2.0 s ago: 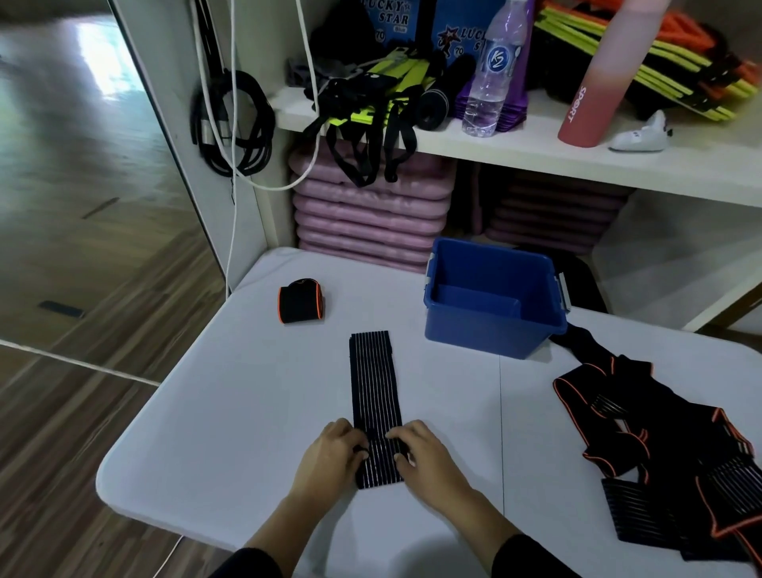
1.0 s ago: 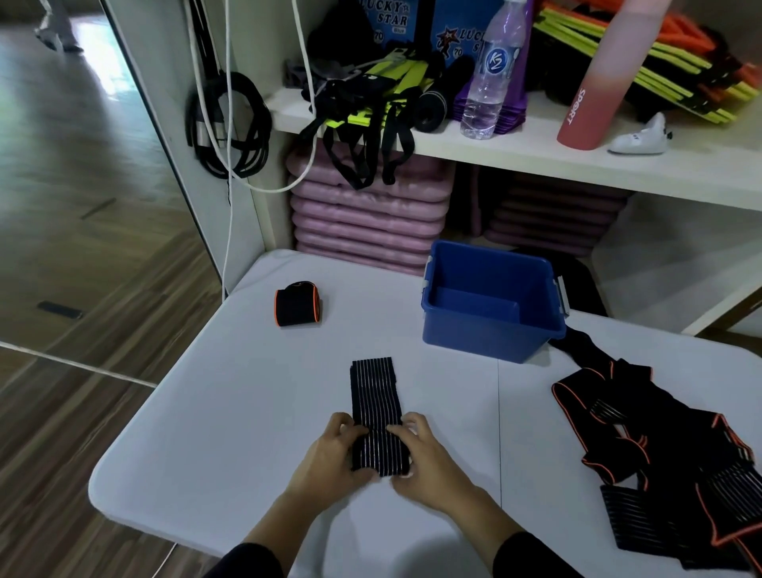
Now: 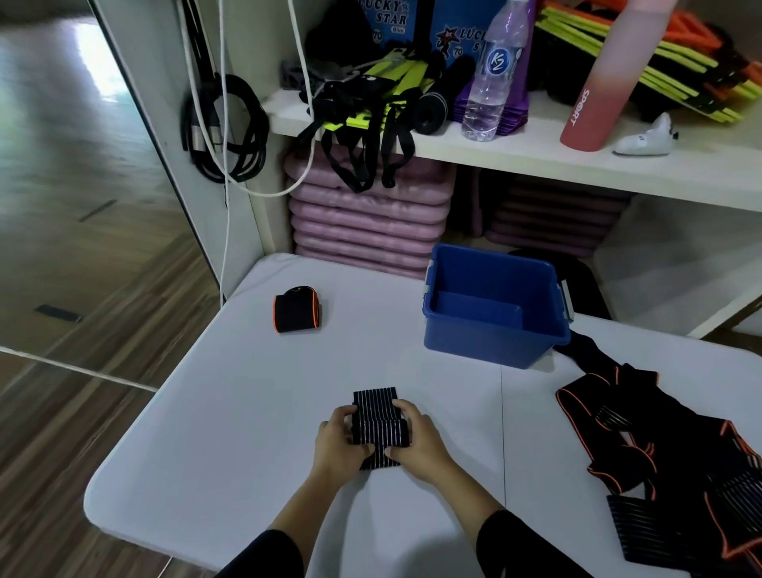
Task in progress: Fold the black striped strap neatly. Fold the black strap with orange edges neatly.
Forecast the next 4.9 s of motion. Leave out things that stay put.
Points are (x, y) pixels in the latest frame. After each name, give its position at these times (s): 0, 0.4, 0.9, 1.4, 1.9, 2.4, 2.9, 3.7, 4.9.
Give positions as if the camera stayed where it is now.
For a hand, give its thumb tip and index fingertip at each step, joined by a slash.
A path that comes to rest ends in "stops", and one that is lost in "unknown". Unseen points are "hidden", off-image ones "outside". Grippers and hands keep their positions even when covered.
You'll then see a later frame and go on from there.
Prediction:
black striped strap: (379, 428) (376, 430) (373, 389) (362, 321) (362, 309) (363, 306) (357, 307) stops
black strap with orange edges: (604, 431) (604, 431) (604, 431) (604, 431) (604, 431) (604, 431) (604, 431) (604, 431) (584, 416)
left hand: (367, 451)/(357, 411) (372, 453)/(369, 413) (359, 399)/(358, 381) (351, 319)/(343, 302) (348, 304)/(342, 281) (354, 303)/(344, 280) (353, 336)/(347, 322) (557, 472)/(564, 464) (633, 457)/(637, 442)
right hand: (391, 453)/(392, 403) (387, 454)/(384, 418) (379, 404)/(384, 380) (365, 322)/(370, 297) (368, 304)/(374, 287) (367, 308)/(375, 282) (381, 341)/(391, 327) (632, 490)/(620, 480) (714, 521)/(702, 493)

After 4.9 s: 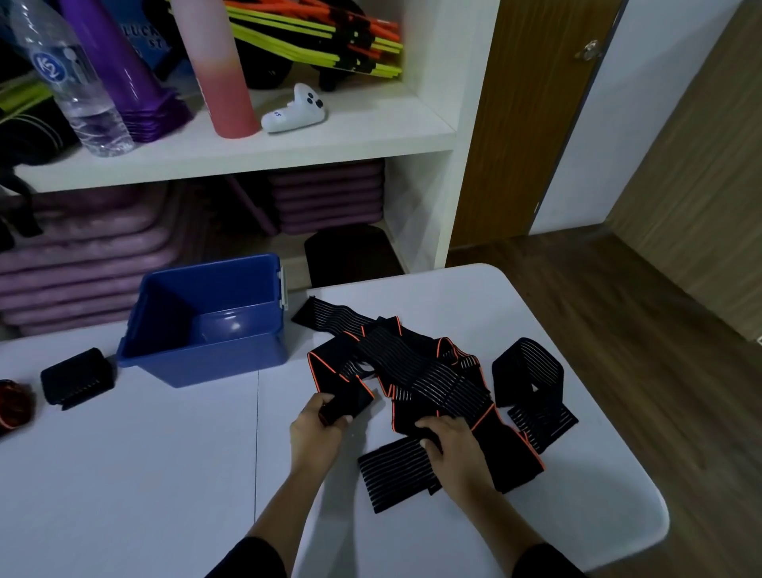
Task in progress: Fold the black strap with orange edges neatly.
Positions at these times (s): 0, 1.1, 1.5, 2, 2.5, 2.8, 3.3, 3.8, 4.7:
black strap with orange edges: (345, 384) (348, 392) (350, 395) (356, 385) (355, 383) (411, 374) (370, 323) (342, 249) (188, 328)
black striped strap: (423, 387) (415, 393) (415, 392) (403, 383) stops
left hand: (346, 416)/(342, 402) (352, 431)/(351, 419) (355, 429)/(355, 420) (357, 416)/(359, 408) (356, 415)/(358, 406) (363, 391)/(364, 381) (335, 252)/(338, 249) (280, 158)/(292, 146) (46, 228)/(9, 174)
right hand: (425, 436)/(417, 415) (450, 427)/(456, 404) (451, 434)/(459, 411) (461, 392)/(457, 379) (465, 391)/(462, 386) (471, 382)/(468, 348) (458, 230)/(457, 191) (435, 134)/(427, 100) (85, 227)/(70, 188)

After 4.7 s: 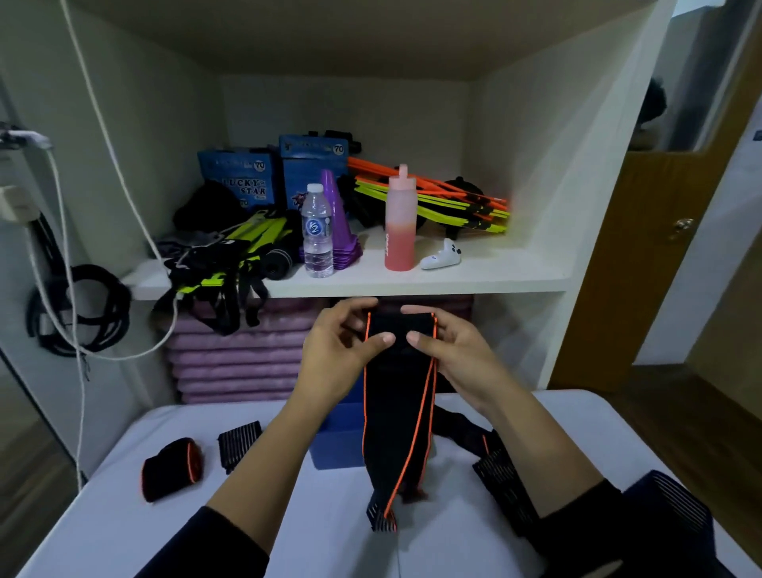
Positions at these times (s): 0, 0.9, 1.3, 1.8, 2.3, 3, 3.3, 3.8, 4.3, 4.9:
black strap with orange edges: (396, 411) (219, 407) (252, 570) outside outside outside (275, 577) (269, 564) (263, 557) (272, 561)
left hand: (389, 333)/(379, 301) (201, 361)/(197, 341) outside outside (229, 528)/(217, 523) (245, 529)/(243, 528) (237, 519)/(240, 503) (242, 491)/(249, 479) (236, 484)/(236, 483) (239, 511)/(248, 503)
right hand: (407, 334)/(399, 311) (230, 350)/(231, 325) outside/(262, 567) outside (261, 516)/(269, 501) (283, 514)/(289, 491) (279, 502)/(268, 496) (275, 487)/(266, 481) (265, 485)/(264, 464) (278, 498)/(273, 483)

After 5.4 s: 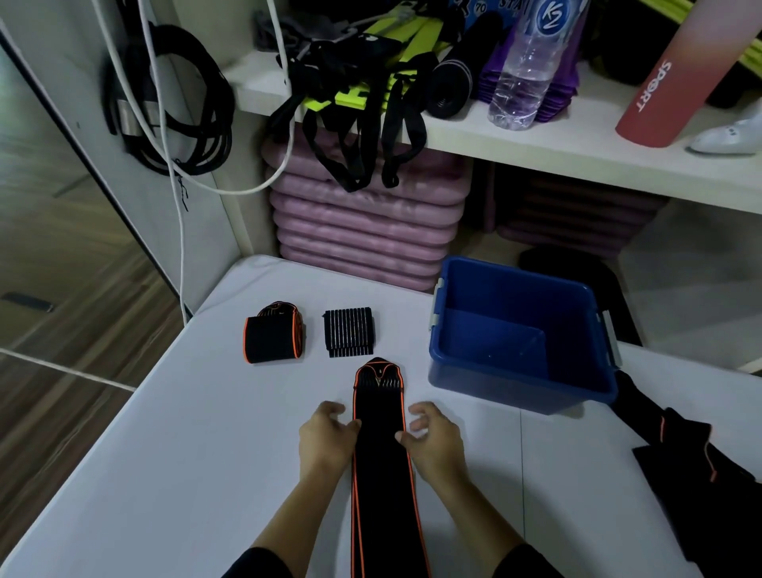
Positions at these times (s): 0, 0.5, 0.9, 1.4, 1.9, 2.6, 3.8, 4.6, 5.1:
black strap with orange edges: (383, 474) (387, 510) (386, 514) (389, 530) (389, 527) (388, 531) (382, 500) (369, 496) (368, 513)
left hand: (353, 418)/(342, 407) (351, 494)/(346, 473) (352, 556)/(344, 532) outside outside outside outside/(386, 553) (365, 543)/(370, 536) (362, 552)/(351, 531)
right hand: (396, 434)/(406, 412) (406, 480)/(403, 467) (416, 550)/(411, 528) outside outside outside outside/(399, 563) outside/(387, 515) (390, 535)/(400, 523)

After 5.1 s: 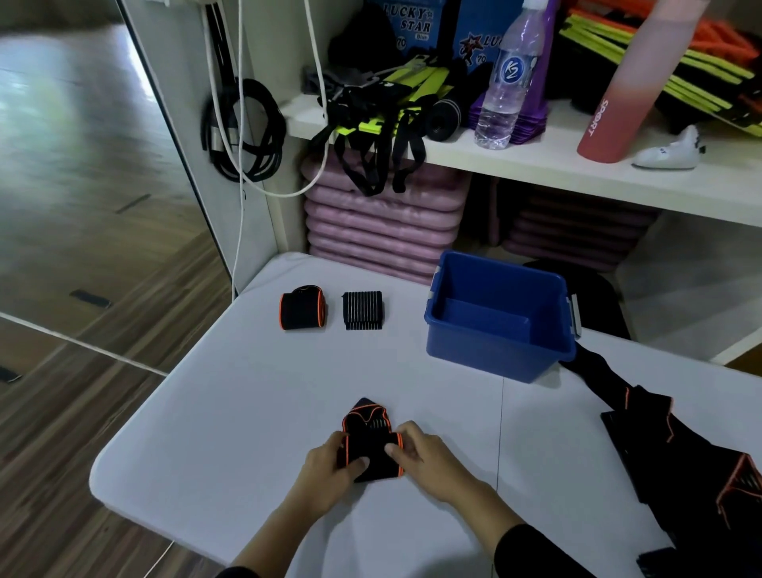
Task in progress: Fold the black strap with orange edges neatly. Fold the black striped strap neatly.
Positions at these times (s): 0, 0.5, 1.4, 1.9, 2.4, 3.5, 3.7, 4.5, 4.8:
black strap with orange edges: (370, 443) (367, 439) (275, 336) (273, 338) (267, 336) (312, 355) stops
black striped strap: (661, 495) (661, 495) (661, 495) (661, 495) (661, 495) (661, 495) (661, 495) (699, 534) (704, 544)
left hand: (363, 459)/(356, 445) (362, 456)/(346, 429) (270, 352)/(269, 337) (272, 355)/(270, 338) (269, 359)/(266, 335) (461, 468)/(476, 464) (554, 504)/(579, 510) (714, 577)/(705, 544) (724, 577)/(704, 526)
right hand: (385, 447)/(394, 444) (373, 447)/(368, 411) (293, 363)/(292, 334) (291, 360)/(291, 337) (286, 367)/(286, 329) (536, 486)/(540, 463) (662, 546)/(651, 523) outside outside

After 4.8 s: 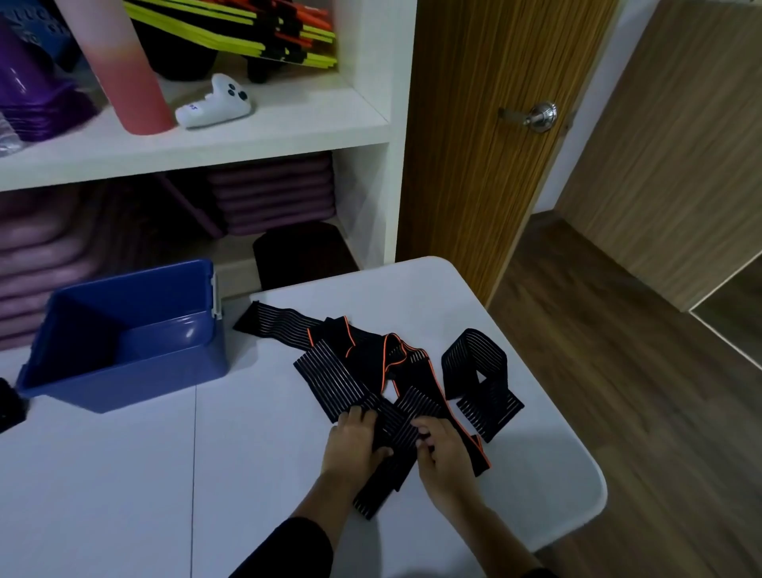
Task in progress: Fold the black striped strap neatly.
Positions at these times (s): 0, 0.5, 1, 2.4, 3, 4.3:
black striped strap: (381, 423) (367, 427) (347, 414) (248, 369) (40, 383) (186, 346)
left hand: (389, 443)/(375, 411) (308, 393)/(315, 398) (282, 404)/(290, 406) (192, 259)/(187, 236) outside (138, 238)/(142, 226)
right hand: (423, 441)/(410, 420) (362, 522)/(365, 463) (400, 431)/(397, 413) (259, 207)/(229, 217) (14, 251)/outside (166, 228)/(177, 191)

